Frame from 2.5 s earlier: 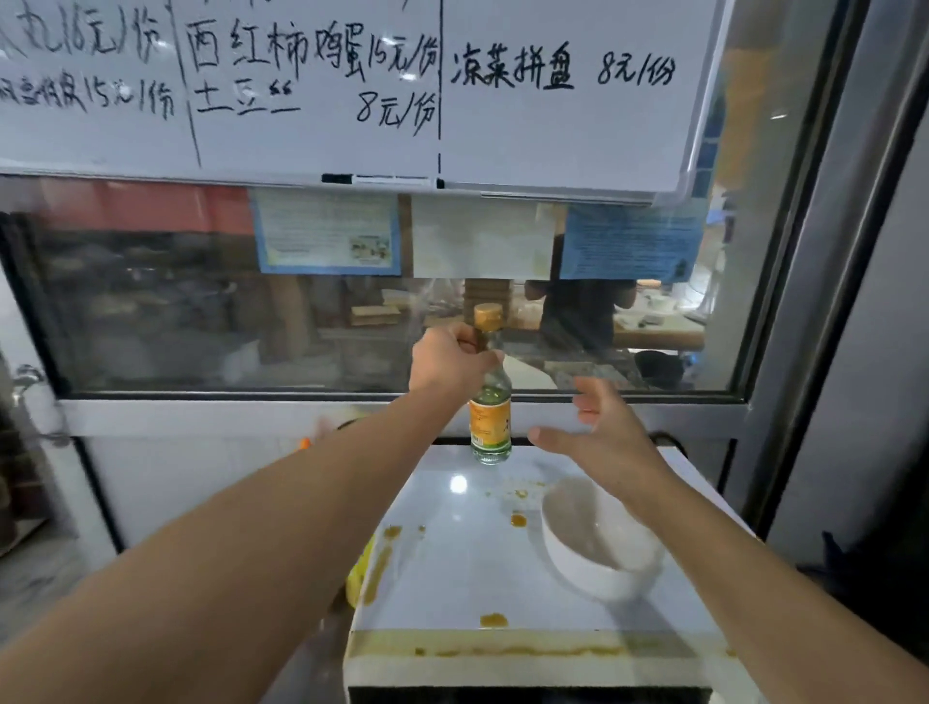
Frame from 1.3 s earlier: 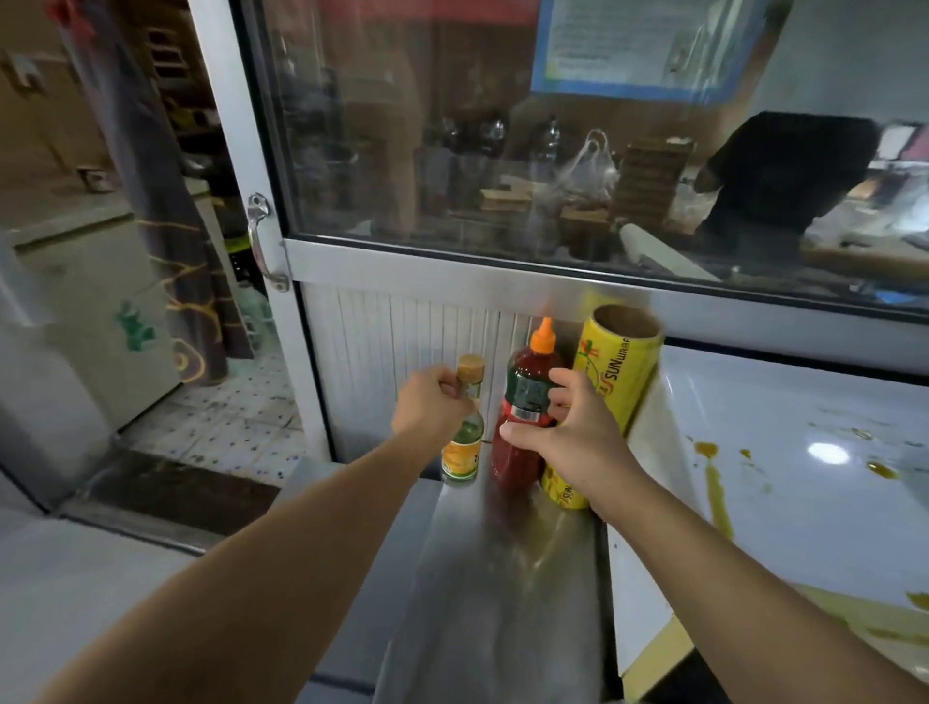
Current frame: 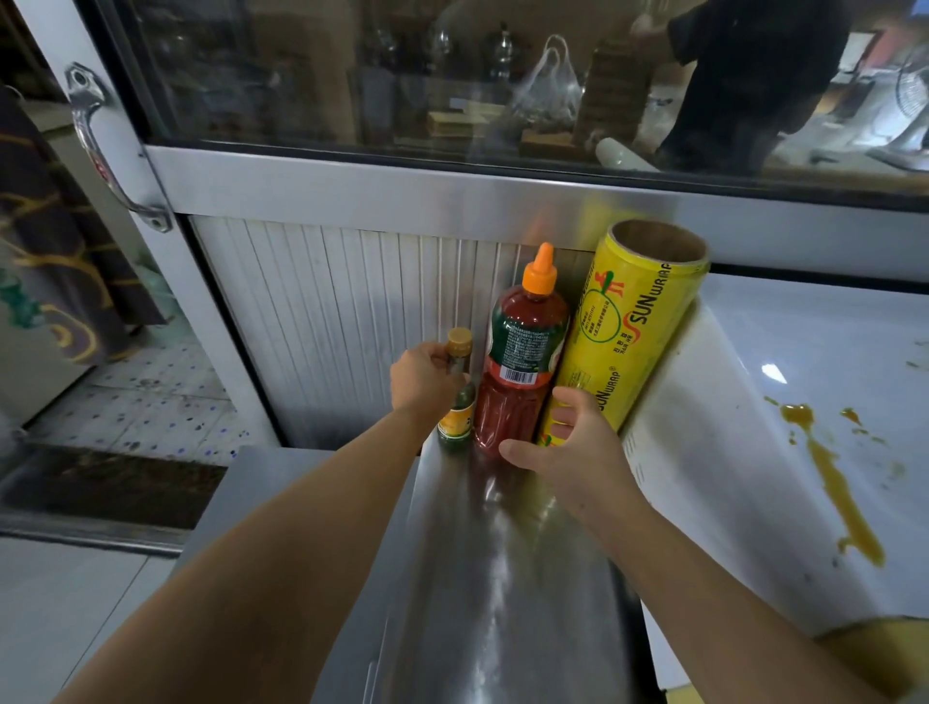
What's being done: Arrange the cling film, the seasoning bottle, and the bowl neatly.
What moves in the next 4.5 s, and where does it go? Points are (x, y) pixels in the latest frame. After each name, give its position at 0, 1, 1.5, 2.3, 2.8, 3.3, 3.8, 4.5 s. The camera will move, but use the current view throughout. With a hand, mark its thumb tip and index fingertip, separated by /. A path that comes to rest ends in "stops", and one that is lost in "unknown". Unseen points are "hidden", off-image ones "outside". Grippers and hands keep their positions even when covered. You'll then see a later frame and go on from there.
left hand: (464, 373)/(454, 356) (591, 446)/(519, 387) outside/(865, 389) outside outside outside outside outside
right hand: (495, 440)/(551, 378) (767, 467)/(841, 343) outside outside outside outside outside outside

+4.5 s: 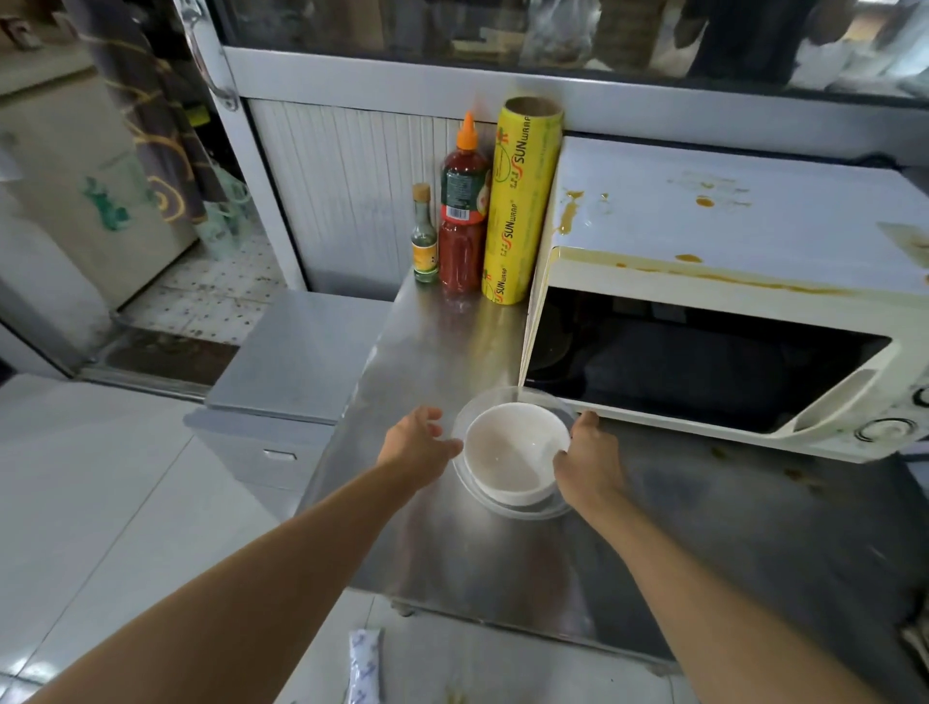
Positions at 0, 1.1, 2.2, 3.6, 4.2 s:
white bowl: (515, 453) (497, 451) (409, 321) (428, 298) (424, 293)
clear plastic bowl: (515, 464) (500, 455) (414, 329) (431, 305) (423, 305)
left hand: (460, 438)/(438, 410) (423, 470)/(443, 461) (342, 332)/(348, 331) (391, 297)/(370, 294) (394, 293)/(363, 283)
right hand: (572, 450)/(579, 429) (587, 462)/(577, 450) (442, 311)/(473, 293) (437, 292)/(474, 272) (451, 296)/(488, 267)

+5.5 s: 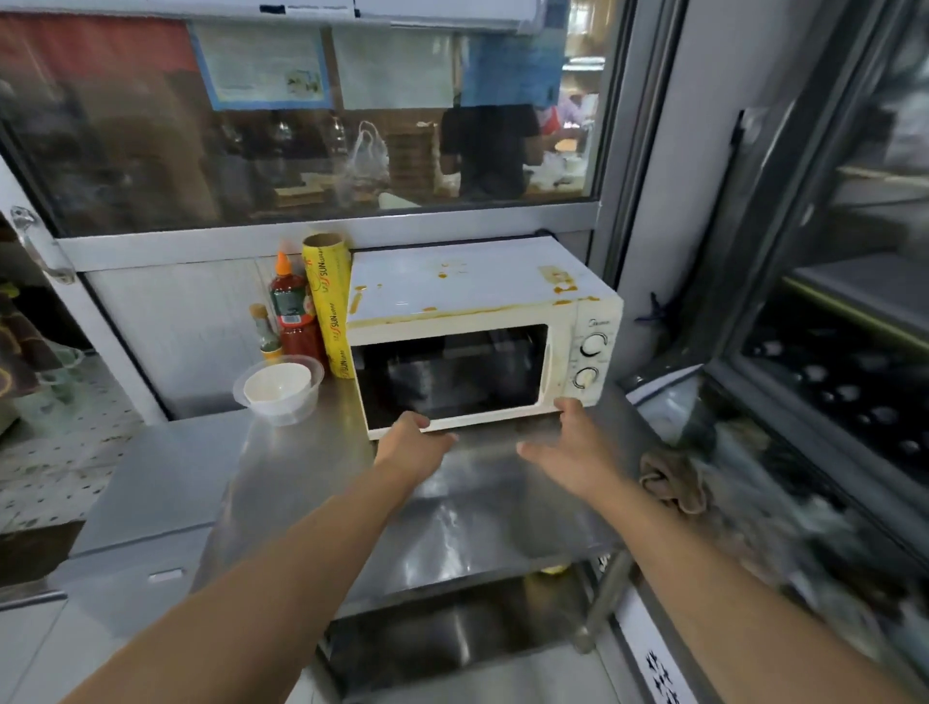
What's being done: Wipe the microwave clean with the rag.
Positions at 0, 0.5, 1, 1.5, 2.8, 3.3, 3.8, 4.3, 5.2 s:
brown rag: (674, 480) (674, 480) (674, 480) (672, 492) (469, 434) (428, 440) (417, 445) (382, 415) (378, 310)
left hand: (452, 429)/(428, 420) (577, 481)/(551, 464) (601, 473)/(586, 457) (592, 474)/(581, 463) (433, 383)/(428, 399) (398, 341)/(405, 348) (363, 387)/(356, 388) (334, 398)/(342, 371) (321, 308)/(323, 289)
right hand: (515, 441)/(551, 399) (654, 513)/(679, 484) (679, 499)/(700, 473) (693, 477)/(693, 477) (511, 350)/(506, 372) (484, 398)/(479, 417) (438, 385)/(428, 379) (391, 373)/(398, 317) (392, 262)/(377, 261)

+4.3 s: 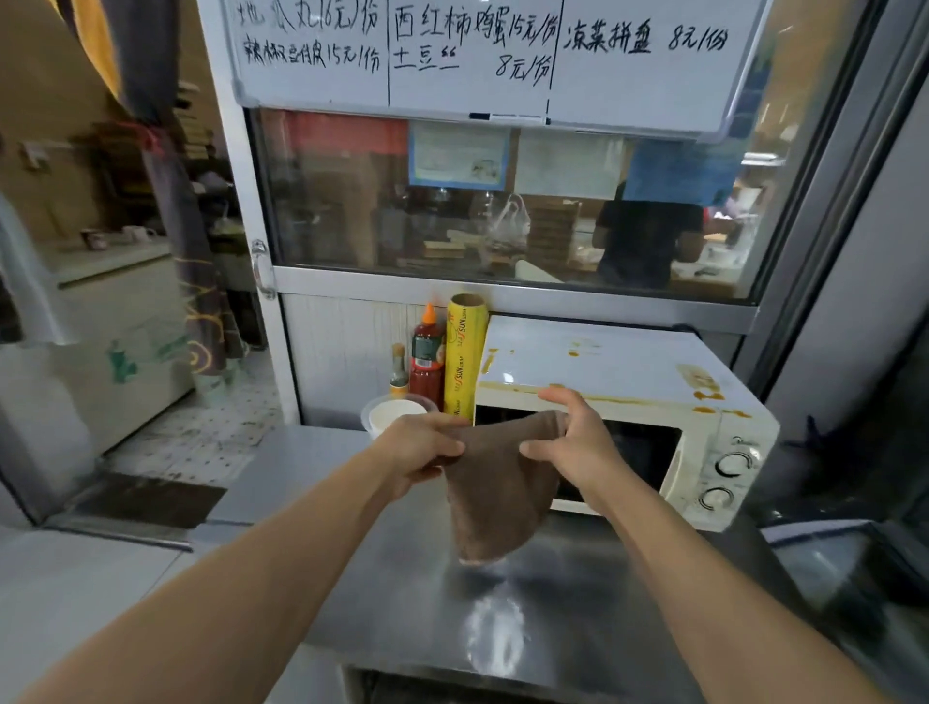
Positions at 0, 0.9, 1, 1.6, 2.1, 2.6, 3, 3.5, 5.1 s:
brown rag: (499, 483) (512, 378) (523, 355) (496, 377) (515, 370) (523, 373) (590, 384) (507, 378) (520, 326)
left hand: (460, 455)/(472, 431) (462, 365)/(466, 349) (464, 356)/(465, 341) (457, 366)/(466, 366) (467, 376)/(472, 373) (476, 387)/(479, 377) (480, 387)/(479, 378) (466, 384)/(471, 375) (485, 350)/(484, 349)
right hand: (518, 445)/(534, 392) (535, 338)/(522, 334) (540, 314)/(523, 308) (494, 331)/(491, 337) (492, 373)/(488, 353) (496, 373)/(496, 352) (559, 379)/(566, 361) (478, 374)/(476, 357) (495, 318)/(496, 312)

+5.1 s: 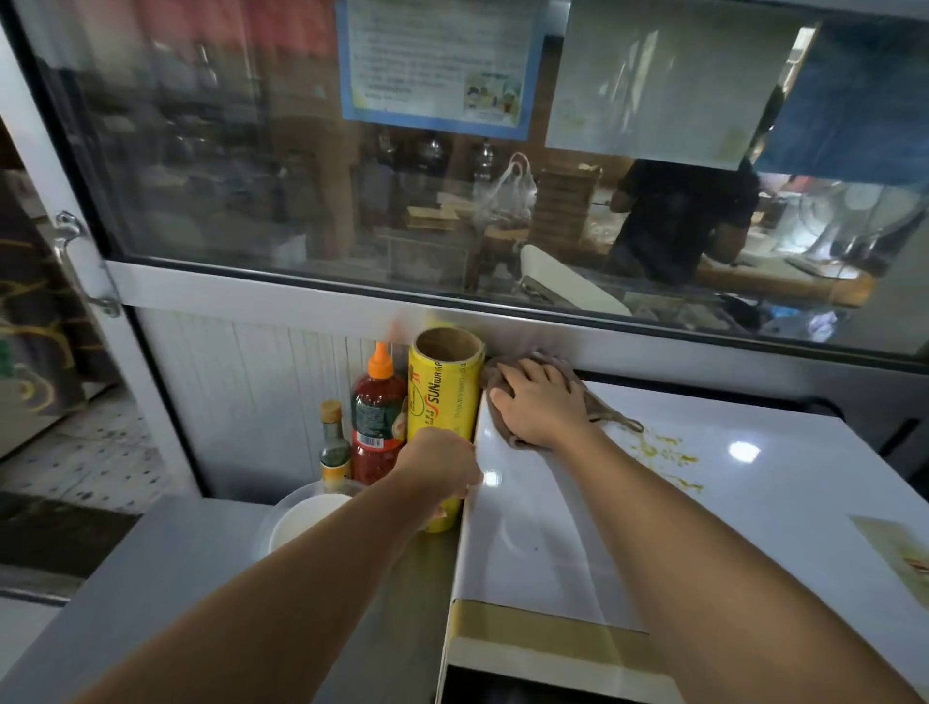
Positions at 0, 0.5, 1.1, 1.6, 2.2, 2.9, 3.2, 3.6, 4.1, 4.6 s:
brown rag: (540, 395) (539, 397) (652, 415) (695, 457) (702, 545) (607, 637) (754, 687) (720, 670) (543, 626) (565, 633)
left hand: (476, 468)/(475, 454) (477, 470)/(472, 455) (465, 480)/(474, 420) (477, 472)/(488, 424) (480, 545)/(503, 483) (448, 595)/(496, 528) (441, 606)/(493, 544) (416, 606)/(474, 555) (407, 641)/(435, 576) (424, 637)/(446, 557)
right hand: (496, 383)/(498, 363) (496, 385)/(500, 360) (607, 405)/(612, 381) (645, 446)/(648, 416) (642, 528)/(646, 477) (528, 639)/(541, 552) (686, 695)/(685, 588) (648, 694)/(661, 595) (465, 663)/(495, 578) (489, 655)/(520, 577)

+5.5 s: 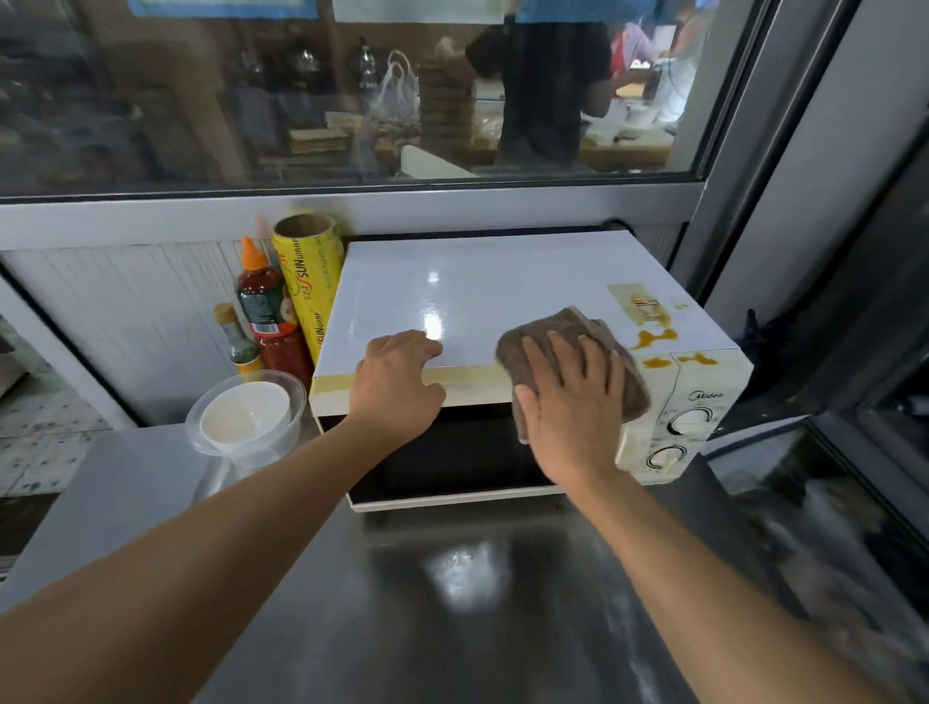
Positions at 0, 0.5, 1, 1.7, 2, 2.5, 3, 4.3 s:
brown rag: (569, 369) (600, 368) (560, 372) (546, 374) (580, 367) (581, 333) (564, 327) (484, 256)
left hand: (430, 380)/(437, 338) (407, 360)/(436, 332) (404, 359)/(431, 336) (404, 361)/(430, 339) (422, 352)/(445, 320) (446, 328)/(467, 299) (432, 320)/(452, 288) (425, 271)/(426, 243)
right hand: (524, 381)/(536, 346) (550, 387)/(563, 345) (508, 387)/(529, 345) (501, 393)/(524, 350) (529, 376)/(539, 342) (534, 322)/(542, 291) (519, 313)/(529, 287) (448, 246)/(449, 232)

